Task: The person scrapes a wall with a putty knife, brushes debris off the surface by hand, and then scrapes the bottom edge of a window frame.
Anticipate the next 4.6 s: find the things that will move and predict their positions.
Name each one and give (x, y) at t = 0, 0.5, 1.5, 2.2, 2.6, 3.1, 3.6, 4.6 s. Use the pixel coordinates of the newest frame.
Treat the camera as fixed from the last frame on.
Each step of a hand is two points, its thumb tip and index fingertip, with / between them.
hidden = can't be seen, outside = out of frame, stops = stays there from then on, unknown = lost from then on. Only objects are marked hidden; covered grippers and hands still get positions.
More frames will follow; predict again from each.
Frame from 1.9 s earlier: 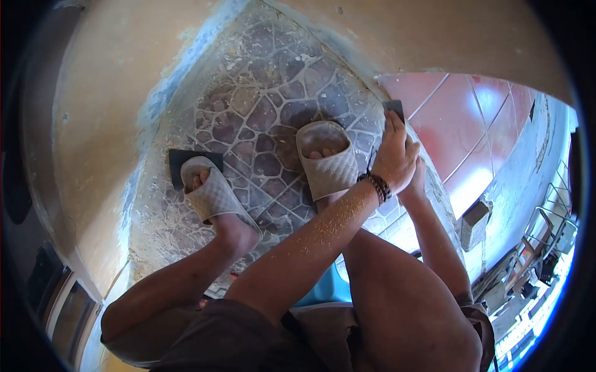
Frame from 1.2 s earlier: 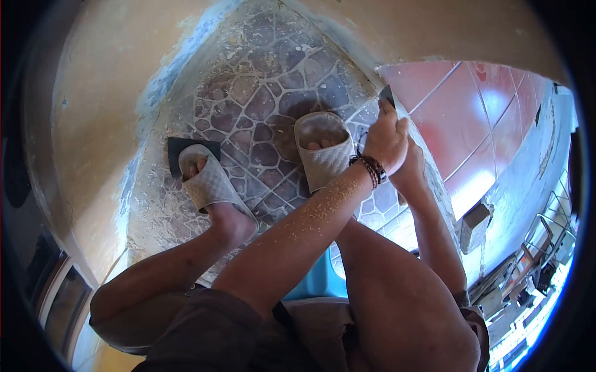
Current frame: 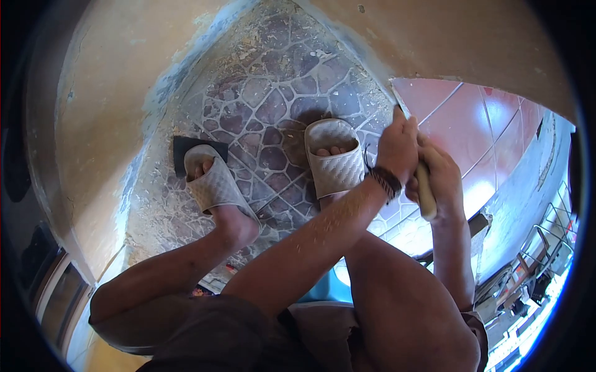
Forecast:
putty knife with wooden handle: (413, 144) (416, 147) (402, 166) (427, 164) (457, 151) (423, 164) (433, 133) (449, 271)
left hand: (409, 122)/(406, 121) (412, 112)/(406, 115) (405, 155)/(396, 134) (445, 177)/(429, 141) (471, 159)/(445, 115) (414, 133)/(416, 135) (434, 121)/(435, 123) (252, 222)/(267, 186)
right hand: (423, 150)/(406, 135) (424, 140)/(406, 125) (411, 174)/(396, 151) (425, 157)/(413, 133) (463, 146)/(454, 144) (441, 157)/(421, 148) (458, 133)/(431, 113) (441, 281)/(450, 229)

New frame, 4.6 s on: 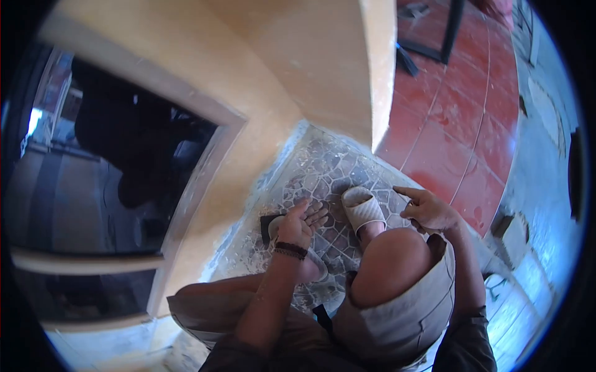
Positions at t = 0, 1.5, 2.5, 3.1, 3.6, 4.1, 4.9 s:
putty knife with wooden handle: (413, 212) (318, 158) (355, 151) (350, 153) (359, 155) (348, 150) (346, 150)
left hand: (305, 201)/(313, 198) (322, 157)/(318, 143) (365, 159)/(346, 143) (359, 159)/(336, 143) (373, 164)/(354, 150) (361, 157)/(344, 144) (355, 160)/(338, 144)
right hand: (405, 214)/(397, 189) (285, 136)/(297, 119) (418, 2)/outside (316, 167)/(319, 143) (312, 146)/(316, 128) (304, 164)/(312, 149) (277, 199)/(293, 180)

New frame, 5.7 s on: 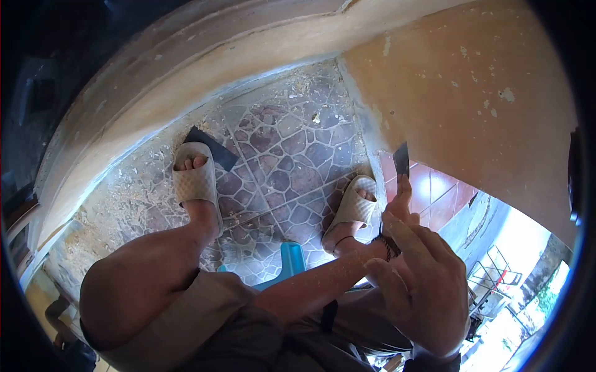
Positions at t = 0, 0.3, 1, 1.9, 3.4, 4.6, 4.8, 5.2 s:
putty knife with wooden handle: (404, 188) (402, 191) (361, 124) (363, 93) (342, 134) (341, 99) (340, 93) (344, 100)
left hand: (405, 190)/(398, 157) (401, 199)/(389, 165) (371, 137)/(363, 111) (374, 108)/(371, 80) (320, 116)/(310, 109) unknown
right hand: (376, 264)/(396, 224) (370, 273)/(390, 232) (400, 277)/(405, 240) (411, 268)/(404, 239) (335, 130)/(336, 131) (337, 101)/(339, 97) (338, 93)/(340, 88) (341, 102)/(343, 98)

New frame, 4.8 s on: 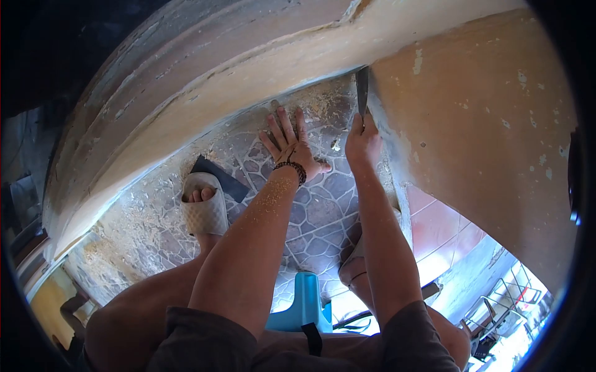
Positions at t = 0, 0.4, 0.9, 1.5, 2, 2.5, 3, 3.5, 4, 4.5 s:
putty knife with wooden handle: (362, 116) (367, 125) (372, 159) (373, 126) (379, 181) (384, 168) (381, 181) (382, 159) (381, 153) (383, 135)
right hand: (360, 117)/(363, 110) (363, 127)/(366, 121) (368, 155)/(365, 162) (367, 130)/(365, 135) (374, 170)/(371, 179) (378, 158)/(376, 167) (376, 167)/(371, 178) (377, 148)/(378, 154) (374, 144)/(373, 155) (374, 128)/(374, 144)

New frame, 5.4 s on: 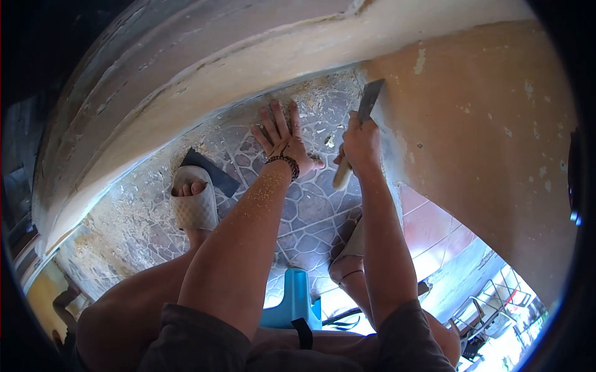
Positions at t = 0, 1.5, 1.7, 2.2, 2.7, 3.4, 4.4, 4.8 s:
putty knife with wooden handle: (359, 126) (304, 110) (305, 113) (317, 116) (313, 111) (343, 134) (283, 145) (346, 117)
left hand: (320, 165)/(289, 104) (295, 136)/(278, 119) (295, 130)/(279, 116) (296, 120)/(282, 103) (317, 132)/(287, 104) (298, 153)/(283, 111) (316, 165)/(292, 107) (305, 161)/(289, 116)
right hand: (352, 118)/(348, 125) (282, 104)/(275, 112) (285, 114)/(289, 114) (314, 108)/(305, 116) (304, 102)/(295, 112) (339, 118)/(339, 123) (281, 132)/(273, 129) (340, 104)/(343, 111)

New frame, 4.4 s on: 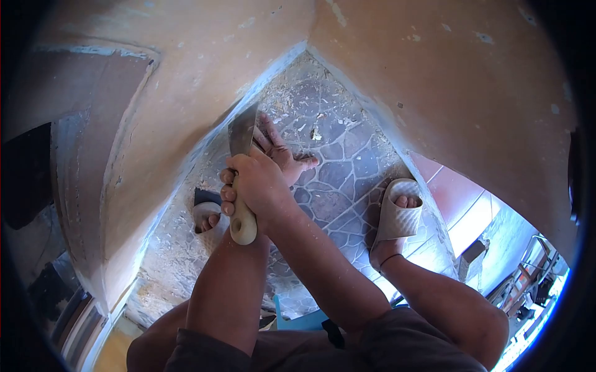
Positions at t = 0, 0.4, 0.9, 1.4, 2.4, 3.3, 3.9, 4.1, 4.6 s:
putty knife with wooden handle: (242, 169) (291, 114) (290, 122) (249, 159) (257, 122) (270, 131) (292, 106) (294, 104) (302, 102)
left hand: (309, 163)/(259, 118) (303, 161)/(268, 125) (298, 166)/(266, 127) (318, 181)/(265, 136) (291, 162)/(247, 137) unknown
right hand: (233, 159)/(228, 157) (280, 104)/(284, 110) (273, 113)/(278, 119) (243, 151)/(238, 153) (243, 128)/(238, 128) (256, 125)/(253, 129) (281, 101)/(286, 108) (286, 100)/(291, 107) (292, 101)/(290, 104)

